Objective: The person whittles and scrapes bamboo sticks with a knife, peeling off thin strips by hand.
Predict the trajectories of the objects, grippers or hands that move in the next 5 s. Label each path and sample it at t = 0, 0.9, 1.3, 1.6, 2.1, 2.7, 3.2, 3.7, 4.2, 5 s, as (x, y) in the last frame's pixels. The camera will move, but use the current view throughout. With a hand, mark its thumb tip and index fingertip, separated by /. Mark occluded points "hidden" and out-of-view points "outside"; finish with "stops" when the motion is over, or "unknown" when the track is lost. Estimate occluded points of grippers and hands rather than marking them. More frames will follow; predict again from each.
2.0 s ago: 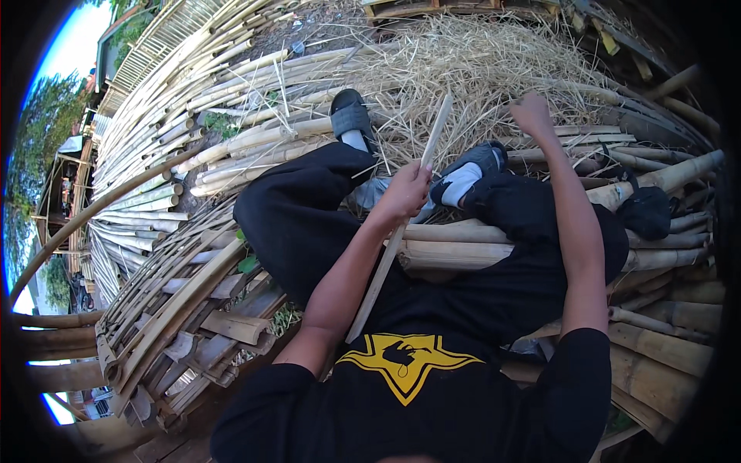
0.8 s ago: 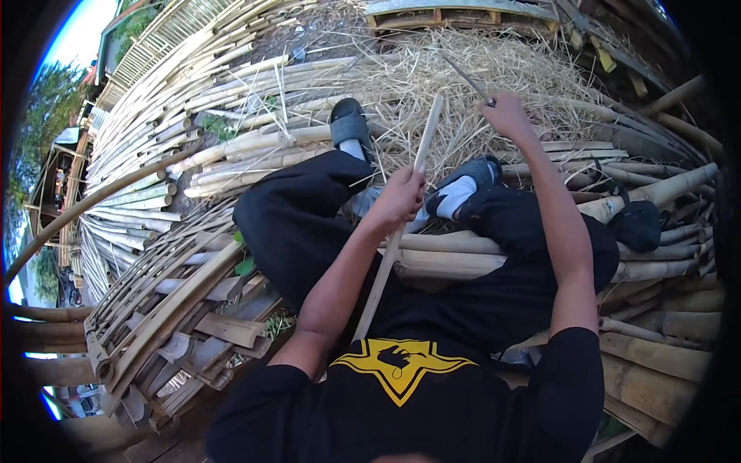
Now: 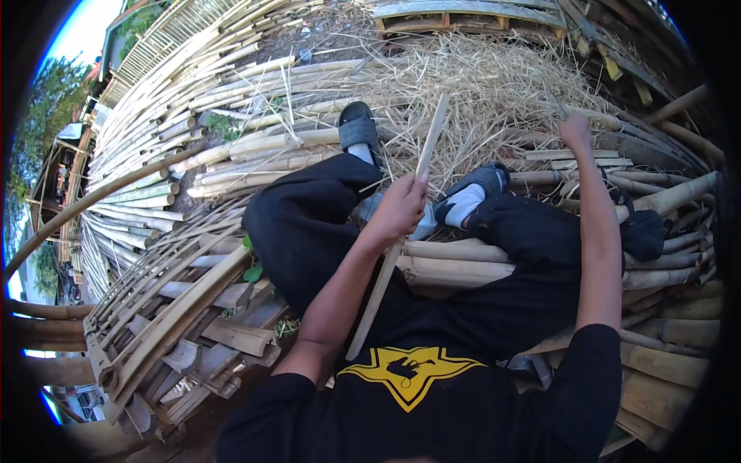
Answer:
flat bamboo stick: (405, 216) (445, 199) (445, 187) (445, 179) (420, 127) (395, 111) (380, 118) (374, 142) (373, 148) (371, 148)
black-handled knife: (567, 113) (497, 116) (491, 122) (477, 138) (494, 110) (402, 119) (394, 140) (461, 202) (401, 178) (391, 167)
left hand: (433, 177)/(429, 196) (441, 163)/(457, 184) (456, 182)/(457, 196) (455, 177)/(461, 179) (432, 142)/(433, 123) (331, 91)/(310, 66) (371, 37)/(385, 67) (328, 68)/(351, 104) (326, 85)/(342, 117) (320, 94)/(339, 122)
right hand: (559, 120)/(569, 123) (471, 120)/(482, 137) (481, 126)/(484, 144) (472, 147)/(474, 161) (477, 121)/(474, 130) (401, 131)/(405, 120) (406, 147)/(401, 130) (445, 209)/(452, 210) (400, 183)/(406, 187) (389, 174)/(397, 183)

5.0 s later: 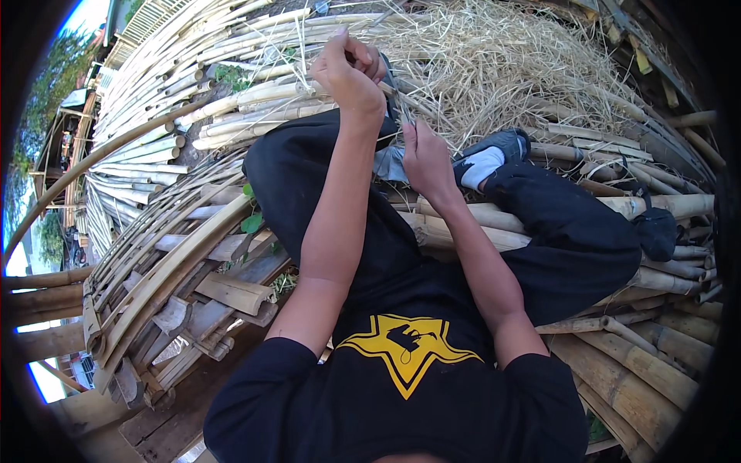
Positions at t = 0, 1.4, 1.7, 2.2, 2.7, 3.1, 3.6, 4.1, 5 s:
flat bamboo stick: (390, 93) (398, 102) (408, 96) (425, 121) (434, 139) (409, 102) (404, 96) (417, 98) (415, 102)
black-handled knife: (409, 118) (409, 125) (411, 122) (426, 131) (433, 138) (426, 119) (422, 116) (429, 124) (473, 82)
left hand: (336, 31)/(356, 62) (346, 29)/(364, 64) (356, 29)/(380, 63) (393, 40)/(416, 77) (407, 43)/(424, 87) (353, 31)/(379, 66) (370, 32)/(376, 6) (388, 35)/outside (396, 34)/outside
right hand: (407, 125)/(414, 135) (411, 132)/(420, 137) (403, 128)/(410, 144) (419, 133)/(430, 143) (436, 138)/(444, 140) (418, 128)/(428, 144) (421, 126)/(431, 132) (424, 131)/(430, 141) (455, 111)/(448, 119)

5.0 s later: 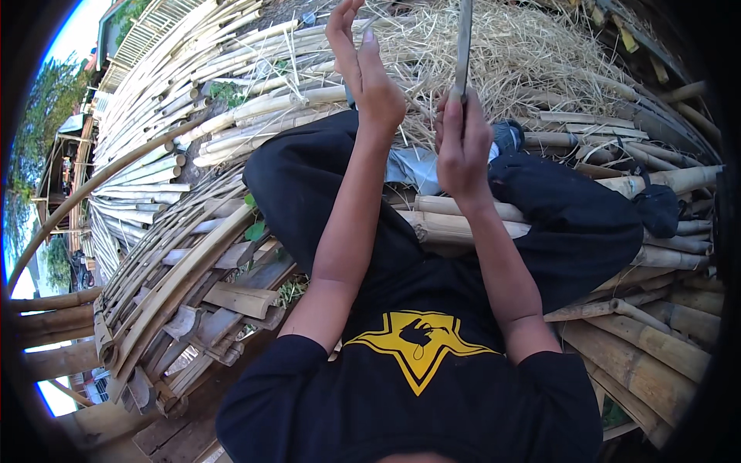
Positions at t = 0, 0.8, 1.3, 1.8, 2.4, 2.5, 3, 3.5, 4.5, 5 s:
black-handled knife: (461, 79) (425, 122) (427, 128) (441, 55) (420, 120) (419, 117) (421, 105) (421, 104) (424, 125) (442, 47)
left hand: (381, 39)/outside (364, 41)/(347, 3) (365, 40)/(347, 2) (348, 41)/(354, 31) (359, 46)/(365, 39) (353, 46)/(358, 40) (366, 34)/(365, 27) (355, 51)/(347, 42) (359, 47)/(349, 33) (343, 30)/(378, 54)
right hand: (446, 108)/(440, 117) (424, 129)/(426, 143) (423, 129)/(428, 132) (440, 78)/(432, 98) (417, 121)/(427, 125) (416, 119)/(424, 129) (420, 108)/(428, 122) (420, 113)/(426, 125) (424, 121)/(431, 127) (432, 72)/(436, 76)

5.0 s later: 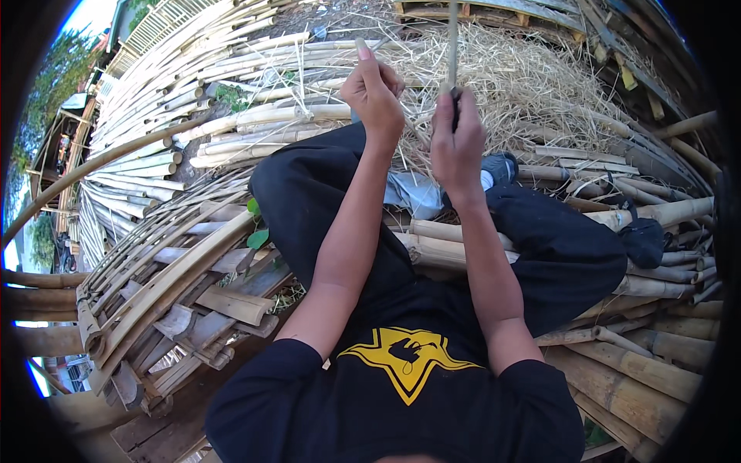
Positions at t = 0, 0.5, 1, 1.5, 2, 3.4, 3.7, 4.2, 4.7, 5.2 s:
flat bamboo stick: (403, 119) (403, 113) (401, 115) (398, 111) (402, 116) (413, 122) (410, 124) (410, 123) (412, 128) (419, 126)
black-handled knife: (453, 79) (426, 140) (429, 152) (484, 128) (447, 112) (470, 116) (423, 141) (491, 85) (460, 135) (475, 133)
left hand: (363, 52)/(393, 80) (338, 65)/(380, 89) (338, 65)/(383, 85) (335, 64)/(380, 84) (345, 66)/(382, 90) (370, 62)/(393, 99) (362, 65)/(385, 100) (366, 64)/(387, 100) (371, 66)/(389, 106) (369, 70)/(392, 108)
right hand: (440, 102)/(443, 106) (422, 144)/(417, 160) (425, 155)/(431, 161) (441, 132)/(439, 133) (440, 122)/(435, 137) (466, 123)/(463, 134) (423, 148)/(429, 151) (466, 106)/(458, 118) (455, 139)/(448, 154) (466, 136)/(457, 150)

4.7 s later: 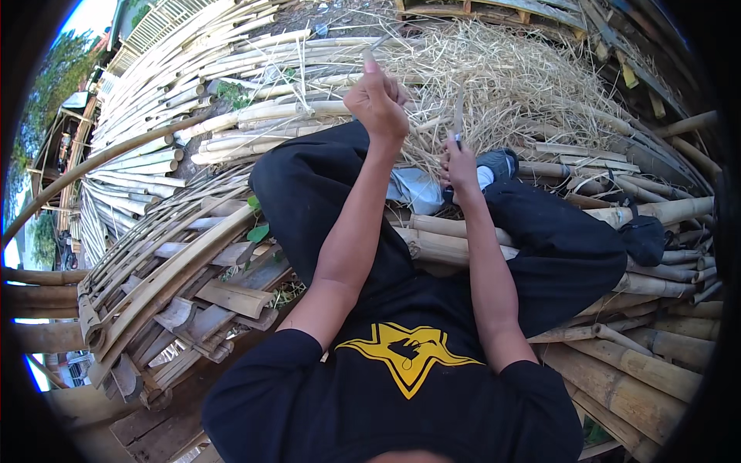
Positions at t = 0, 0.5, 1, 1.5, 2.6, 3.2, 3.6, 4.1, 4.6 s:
black-handled knife: (457, 130) (473, 128) (476, 130) (459, 98) (445, 107) (466, 73) (442, 120) (486, 112) (471, 118)
left hand: (366, 62)/(385, 101) (364, 66)/(388, 103) (368, 65)/(388, 102) (376, 61)/(391, 102) (351, 55)/(368, 92) (359, 59)/(373, 94) (372, 66)/(387, 102) (342, 50)/(362, 96) (390, 57)/(394, 96)
right hand: (453, 134)/(445, 149) (464, 131)/(455, 145) (440, 146)/(443, 142) (450, 110)/(446, 121) (441, 116)/(441, 128) (456, 86)/(451, 102) (434, 129)/(438, 138) (479, 124)/(470, 137) (465, 129)/(460, 140)

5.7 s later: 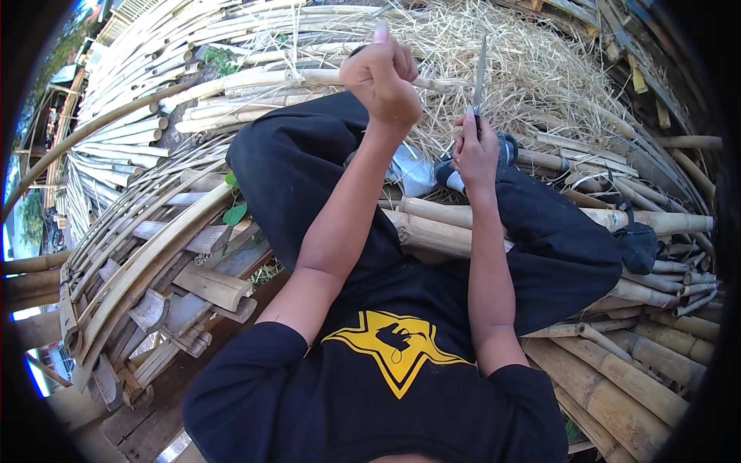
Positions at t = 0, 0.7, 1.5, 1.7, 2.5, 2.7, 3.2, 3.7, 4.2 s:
flat bamboo stick: (421, 83) (427, 93) (413, 93) (413, 89) (409, 90) (401, 92) (361, 101) hidden hidden
black-handled knife: (477, 102) (479, 103) (431, 121) (429, 115) (450, 108) (491, 99) (505, 100) (499, 82) (417, 125)
left hand: (373, 33)/(390, 78) (388, 38)/(399, 81) (382, 43)/(377, 22) (390, 41)/(389, 22) (382, 34)/(397, 35) (386, 29)/(405, 37) (254, 29)/(319, 20) (353, 21)/(376, 13) (363, 14)/(380, 3)
right hand: (469, 115)/(457, 128) (472, 113)/(462, 125) (427, 126)/(433, 134) (426, 124)/(419, 139) (447, 117)/(434, 131) (482, 108)/(467, 119) (499, 108)/(483, 117) (491, 101)/(472, 109) (416, 142)/(423, 147)

